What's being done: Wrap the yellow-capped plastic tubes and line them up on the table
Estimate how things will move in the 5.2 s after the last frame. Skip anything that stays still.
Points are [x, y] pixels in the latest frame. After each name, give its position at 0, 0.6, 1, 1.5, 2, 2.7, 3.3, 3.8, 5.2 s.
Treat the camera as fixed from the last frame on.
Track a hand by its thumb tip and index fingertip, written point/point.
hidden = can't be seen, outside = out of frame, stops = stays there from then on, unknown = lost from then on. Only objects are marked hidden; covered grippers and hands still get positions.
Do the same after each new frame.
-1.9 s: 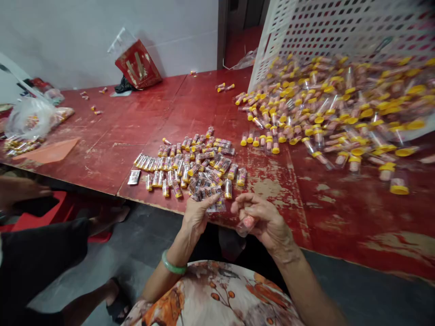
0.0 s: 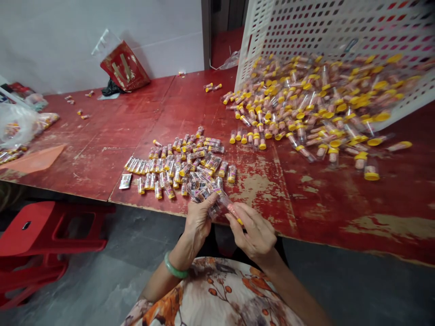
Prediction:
bunch of printed plastic sleeves: [208, 195] [210, 200] [213, 201] [217, 206] [215, 204] [212, 199] [194, 193] [211, 190] [250, 189]
yellow-capped plastic tube: [232, 211] [227, 206] [226, 200] [231, 203] [229, 199] [224, 189] [221, 183] stops
yellow-capped plastic tube: [262, 141] [262, 141] [262, 141] [262, 141] [262, 141] [262, 141] [262, 136] [278, 171] [402, 270]
left hand: [218, 193]/[212, 188] [222, 196]/[217, 192] [228, 202]/[222, 196] [234, 207]/[227, 200] [230, 204]/[225, 199] [222, 192]/[220, 192] [201, 186]/[203, 185] [222, 189]/[216, 182] [278, 202]/[260, 181]
right hand: [231, 218]/[227, 213] [233, 214]/[230, 205] [237, 212]/[231, 207] [241, 213]/[236, 215] [237, 214]/[234, 207] [233, 197]/[230, 199] [259, 141]/[258, 141] [275, 160]/[270, 163] [316, 238]/[304, 226]

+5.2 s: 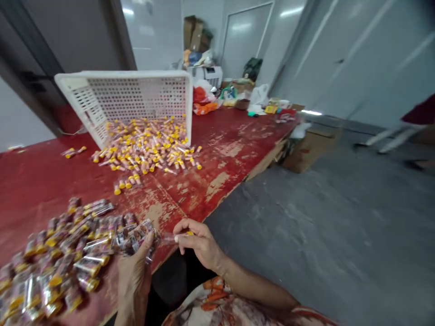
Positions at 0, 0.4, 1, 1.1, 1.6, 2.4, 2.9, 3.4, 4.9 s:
bunch of printed plastic sleeves: [133, 239] [173, 231] [158, 239] [154, 243] [142, 253] [145, 251] [140, 256] [142, 258] [139, 261]
yellow-capped plastic tube: [175, 237] [210, 245] [205, 251] [196, 257] [158, 259] [164, 250] [166, 256] [162, 262] [162, 259]
left hand: [156, 232]/[141, 224] [196, 233]/[183, 222] [172, 237]/[163, 232] [166, 235]/[158, 231] [145, 240]/[144, 241] [147, 238]/[147, 239] [142, 242]/[145, 245] [151, 246]/[149, 247] [144, 247]/[146, 242]
right hand: [179, 238]/[176, 234] [197, 242]/[198, 245] [195, 255]/[192, 249] [191, 258]/[188, 251] [168, 258]/[161, 251] [169, 250]/[166, 242] [169, 248]/[166, 249] [162, 248]/[165, 250] [168, 256]/[164, 251]

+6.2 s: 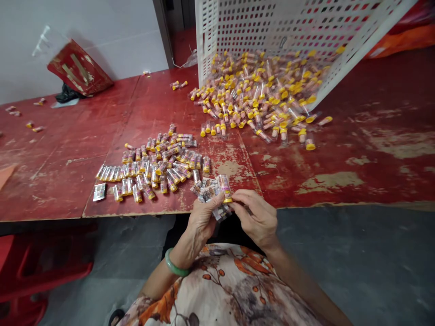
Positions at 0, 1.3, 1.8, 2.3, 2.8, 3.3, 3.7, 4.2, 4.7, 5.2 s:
bunch of printed plastic sleeves: [213, 198] [148, 164] [143, 179] [172, 191] [192, 190] [188, 187] [197, 190] [194, 189] [205, 194] [207, 195]
yellow-capped plastic tube: [203, 130] [203, 130] [199, 129] [211, 185] [220, 185] [221, 200] [221, 200] [217, 200] [217, 189] [219, 190]
left hand: [225, 194]/[220, 189] [165, 157]/[165, 162] [144, 167]/[146, 169] [184, 184]/[176, 178] [202, 187]/[201, 184] [197, 181]/[194, 181] [203, 182]/[201, 181] [211, 190]/[207, 187] [218, 194]/[214, 188] [223, 198]/[217, 191]
right hand: [233, 202]/[231, 199] [208, 134]/[206, 135] [195, 128]/[199, 132] [200, 182]/[198, 178] [207, 188]/[213, 186] [223, 205]/[216, 192] [222, 204]/[219, 196] [213, 205]/[212, 197] [223, 200]/[224, 198] [230, 202]/[224, 204]

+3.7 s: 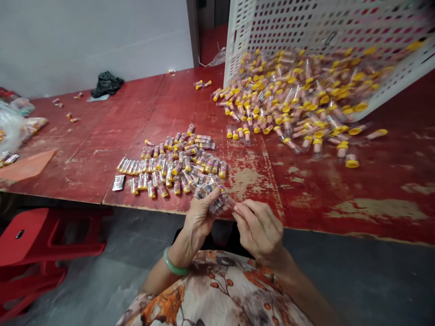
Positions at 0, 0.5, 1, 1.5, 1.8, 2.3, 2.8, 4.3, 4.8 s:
bunch of printed plastic sleeves: [211, 195] [209, 194] [220, 201] [223, 203] [222, 205] [220, 203] [219, 205] [206, 204] [182, 194]
yellow-capped plastic tube: [237, 210] [233, 210] [234, 198] [236, 200] [235, 200] [234, 200] [233, 204] [218, 198] [207, 161]
left hand: [220, 188]/[217, 186] [227, 198]/[223, 194] [235, 204]/[230, 196] [240, 209]/[234, 199] [240, 210]/[234, 203] [237, 211]/[234, 203] [235, 211]/[233, 200] [220, 205]/[218, 196] [190, 185]/[192, 188]
right hand: [237, 214]/[236, 206] [228, 214]/[228, 207] [239, 211]/[241, 208] [247, 214]/[240, 215] [247, 213]/[242, 216] [235, 215]/[239, 180] [235, 217]/[235, 189] [225, 212]/[219, 190] [205, 171]/[200, 156]

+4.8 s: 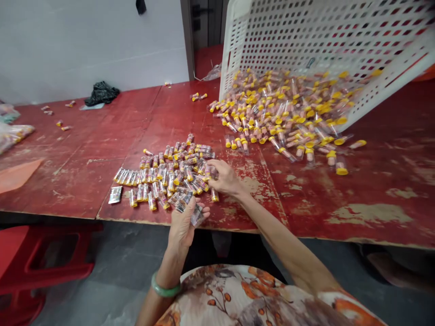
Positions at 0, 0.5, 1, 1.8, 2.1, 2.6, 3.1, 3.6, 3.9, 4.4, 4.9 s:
bunch of printed plastic sleeves: [190, 206] [196, 199] [212, 200] [219, 209] [223, 208] [222, 209] [228, 213] [228, 213] [227, 216] stops
yellow-capped plastic tube: [245, 145] [245, 171] [245, 219] [261, 222] [262, 223] [242, 222] [242, 212] [243, 213] [243, 217] stops
left hand: [199, 197]/[199, 200] [207, 197]/[206, 196] [228, 202]/[219, 196] [230, 202]/[222, 199] [234, 204]/[228, 203] [237, 211]/[229, 202] [248, 223]/[242, 211] stops

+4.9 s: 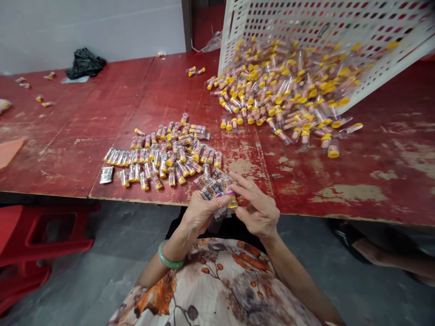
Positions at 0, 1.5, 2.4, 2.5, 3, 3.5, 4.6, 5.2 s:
bunch of printed plastic sleeves: [213, 193] [178, 182] [191, 183] [192, 183] [195, 179] [196, 181] [194, 182] [200, 183]
yellow-capped plastic tube: hidden [214, 202] [230, 198] [234, 195] [236, 201] [237, 207] [222, 202] [223, 198]
left hand: [233, 197]/[228, 186] [187, 176]/[185, 174] [204, 183]/[197, 176] [205, 183]/[198, 176] [209, 178]/[199, 170] [212, 177]/[202, 170] [209, 173]/[203, 176] [216, 182]/[209, 179]
right hand: [237, 205]/[232, 187] [210, 195]/[209, 191] [229, 187]/[224, 184] [238, 191]/[233, 185] [238, 205]/[240, 197] [236, 210]/[242, 203] [221, 207]/[223, 206] [218, 203]/[228, 200]

